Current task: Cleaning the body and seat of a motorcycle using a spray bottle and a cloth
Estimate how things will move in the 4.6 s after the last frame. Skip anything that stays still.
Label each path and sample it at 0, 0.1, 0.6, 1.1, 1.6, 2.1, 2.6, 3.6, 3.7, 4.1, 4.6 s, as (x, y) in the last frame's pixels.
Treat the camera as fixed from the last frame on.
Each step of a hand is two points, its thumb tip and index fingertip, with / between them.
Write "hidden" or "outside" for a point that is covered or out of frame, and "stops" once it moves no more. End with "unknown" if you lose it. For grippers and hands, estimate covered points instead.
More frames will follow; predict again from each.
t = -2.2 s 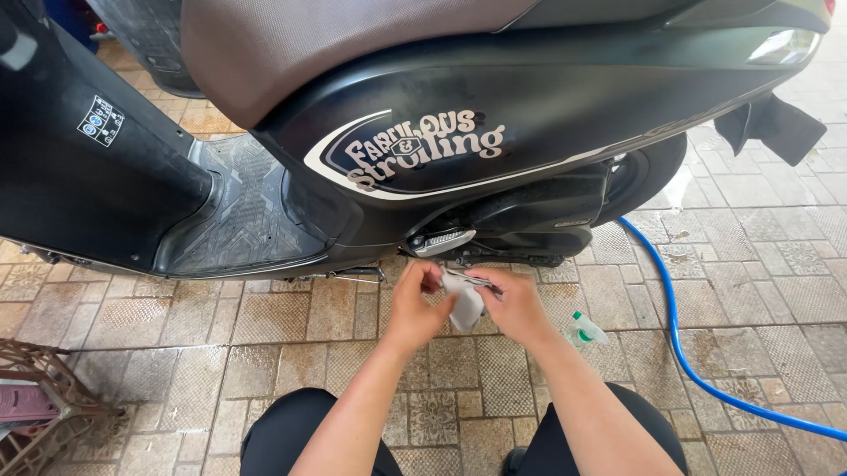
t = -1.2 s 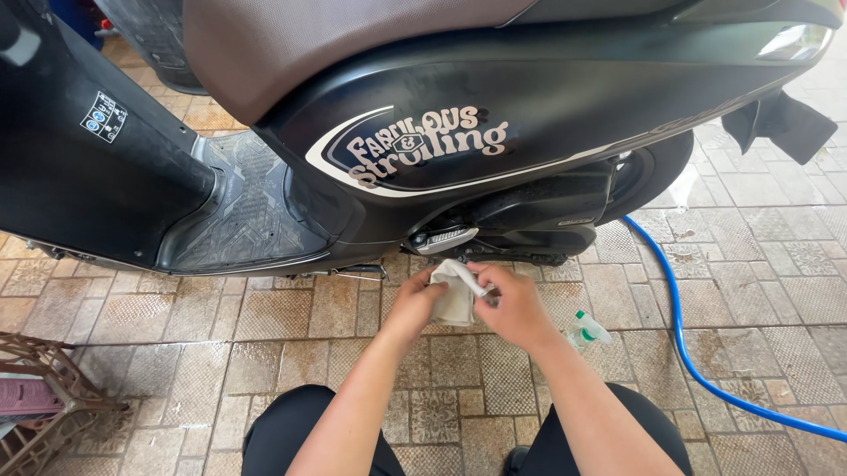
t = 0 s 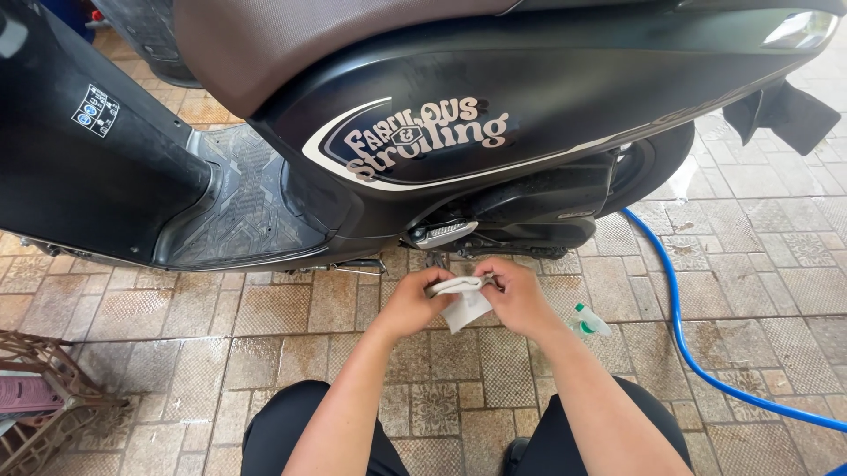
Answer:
light gray cloth: (463, 296) (462, 298) (461, 289) (461, 297) (463, 302) (460, 305) (465, 301) (462, 298) (465, 297) (469, 298) (459, 314)
left hand: (454, 301)/(457, 287) (455, 306)/(457, 290) (457, 304)/(460, 282) (456, 312)/(457, 293) (445, 295)/(448, 294) (458, 330)/(453, 318) (445, 305)/(443, 294) (459, 315)/(457, 297) (457, 314)/(451, 295) (453, 292)/(447, 291) (455, 336)/(459, 321)
right hand: (485, 291)/(475, 278) (487, 290)/(472, 278) (477, 301)/(473, 279) (480, 309)/(472, 290) (464, 316)/(469, 307) (482, 301)/(469, 297) (464, 319)/(475, 308) (473, 304)/(476, 302) (475, 306)/(472, 302) (469, 316)/(474, 310) (480, 317)/(467, 295)

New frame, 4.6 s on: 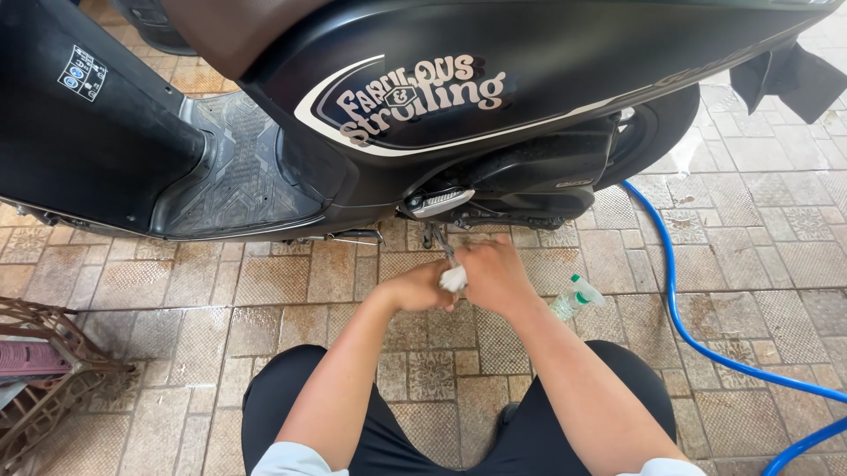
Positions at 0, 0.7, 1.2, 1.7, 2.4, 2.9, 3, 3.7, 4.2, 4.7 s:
left hand: (450, 301)/(454, 286) (456, 287)/(455, 262) (450, 277)/(453, 288) (461, 289)/(461, 276) (453, 297)/(453, 282) (445, 261)/(444, 269) (446, 257)/(443, 270) (461, 298)/(455, 296) (442, 291)/(439, 279) (436, 261)/(439, 268)
right hand: (475, 282)/(463, 261) (474, 276)/(469, 269) (469, 282)/(461, 266) (460, 288)/(470, 276) (472, 280)/(475, 288) (459, 298)/(476, 284) (455, 299)/(476, 283) (483, 284)/(467, 259) (468, 292)/(474, 285) (454, 306)/(476, 301)

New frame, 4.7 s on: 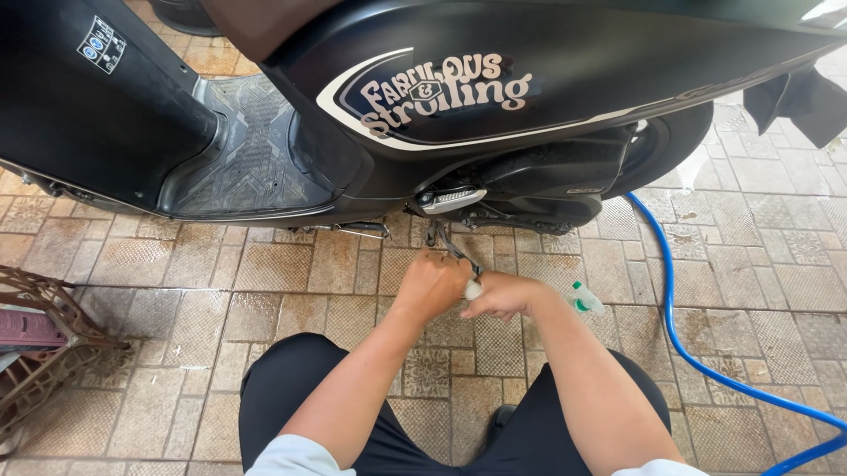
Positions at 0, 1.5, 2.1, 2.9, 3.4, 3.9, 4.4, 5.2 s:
light gray cloth: (472, 290) (476, 283) (479, 262) (481, 250) (457, 256) (466, 243) (459, 251) (476, 240)
left hand: (450, 268)/(452, 275) (454, 275)/(456, 278) (465, 277)/(462, 244) (468, 246)/(472, 232) (449, 225)/(459, 235) (449, 227)/(441, 217) (475, 263)/(467, 227) (445, 232)/(446, 227)
right hand: (466, 314)/(489, 310) (469, 309)/(484, 288) (485, 280)/(488, 260) (486, 241)/(495, 219) (486, 242)/(488, 225) (493, 247)/(488, 242) (451, 280)/(475, 258) (512, 228)/(512, 229)

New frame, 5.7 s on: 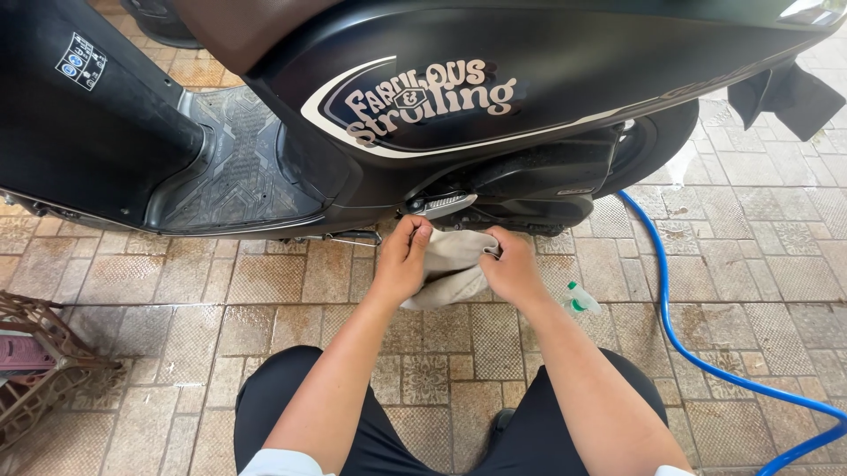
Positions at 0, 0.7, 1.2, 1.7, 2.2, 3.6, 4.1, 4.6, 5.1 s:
light gray cloth: (453, 264) (464, 255) (453, 248) (454, 261) (454, 249) (300, 419) stops
clear spray bottle with green nozzle: (577, 301) (577, 301) (577, 301) (577, 301) (577, 301) (577, 301) (577, 301) (579, 326) (572, 239)
left hand: (426, 228)/(435, 233) (429, 230)/(410, 231) (390, 212)/(379, 215) (385, 222)/(379, 220) (386, 214)/(388, 214) (341, 384)/(328, 332) (578, 318)/(568, 288) (573, 332)/(558, 307) (583, 290)/(565, 233)
right hand: (484, 259)/(475, 246) (503, 254)/(500, 249) (500, 226)/(507, 231) (519, 223)/(514, 221) (524, 229)/(508, 219) (382, 356)/(373, 302) (600, 303)/(607, 277) (597, 324)/(601, 316) (600, 226)/(612, 231)

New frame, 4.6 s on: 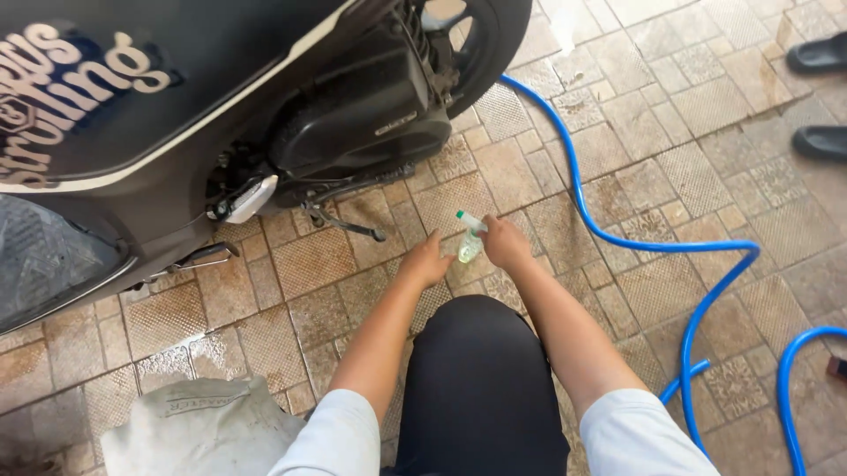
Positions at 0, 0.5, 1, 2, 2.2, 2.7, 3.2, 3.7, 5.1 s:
clear spray bottle with green nozzle: (471, 239) (333, 185) outside (486, 189) (481, 213) (313, 272) (177, 299) (106, 331) (322, 172)
left hand: (451, 256)/(436, 233) (341, 253)/(302, 188) outside (449, 289)/(422, 203) (452, 303)/(430, 224) (307, 362)/(274, 299) (173, 400)/(132, 349) (103, 426)/(59, 373) (321, 286)/(271, 194)
right hand: (480, 235)/(486, 224) (297, 177)/(320, 177) outside (499, 111)/(482, 147) (476, 149)/(481, 164) (221, 223)/(243, 241) outside/(26, 295) outside (187, 44)/(208, 68)

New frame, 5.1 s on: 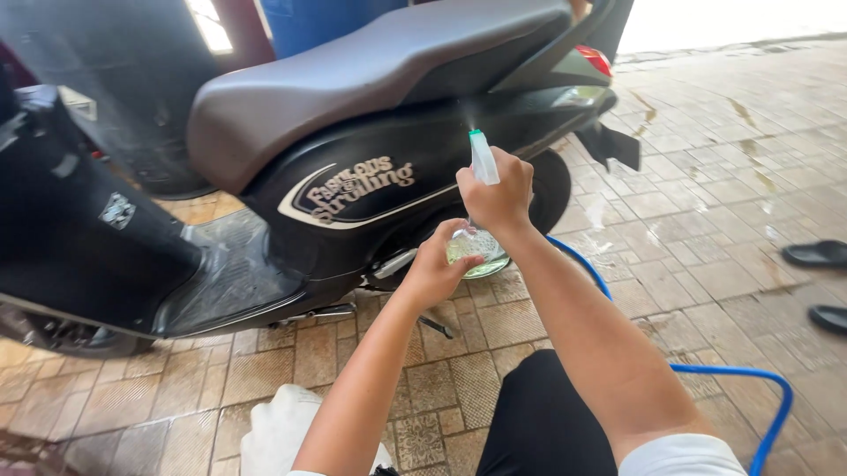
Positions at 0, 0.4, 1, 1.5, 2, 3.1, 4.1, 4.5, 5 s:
clear spray bottle with green nozzle: (480, 227) (400, 237) (329, 285) (352, 333) (393, 330) (598, 265) (376, 258) (345, 311) (346, 347)
left hand: (483, 263)/(467, 227) (413, 269)/(392, 237) (359, 306)/(334, 284) (373, 345)/(357, 330) (413, 356)/(397, 332) (589, 295)/(574, 262) (389, 294)/(355, 262) (353, 335)/(331, 318) (355, 361)/(336, 357)
right hand: (476, 171)/(477, 177) (385, 187)/(385, 189) (280, 245)/(288, 248) (306, 304)/(313, 301) (365, 294)/(369, 295) (611, 215)/(608, 217) (343, 192)/(346, 199) (306, 263)/(312, 263) (299, 311)/(308, 307)

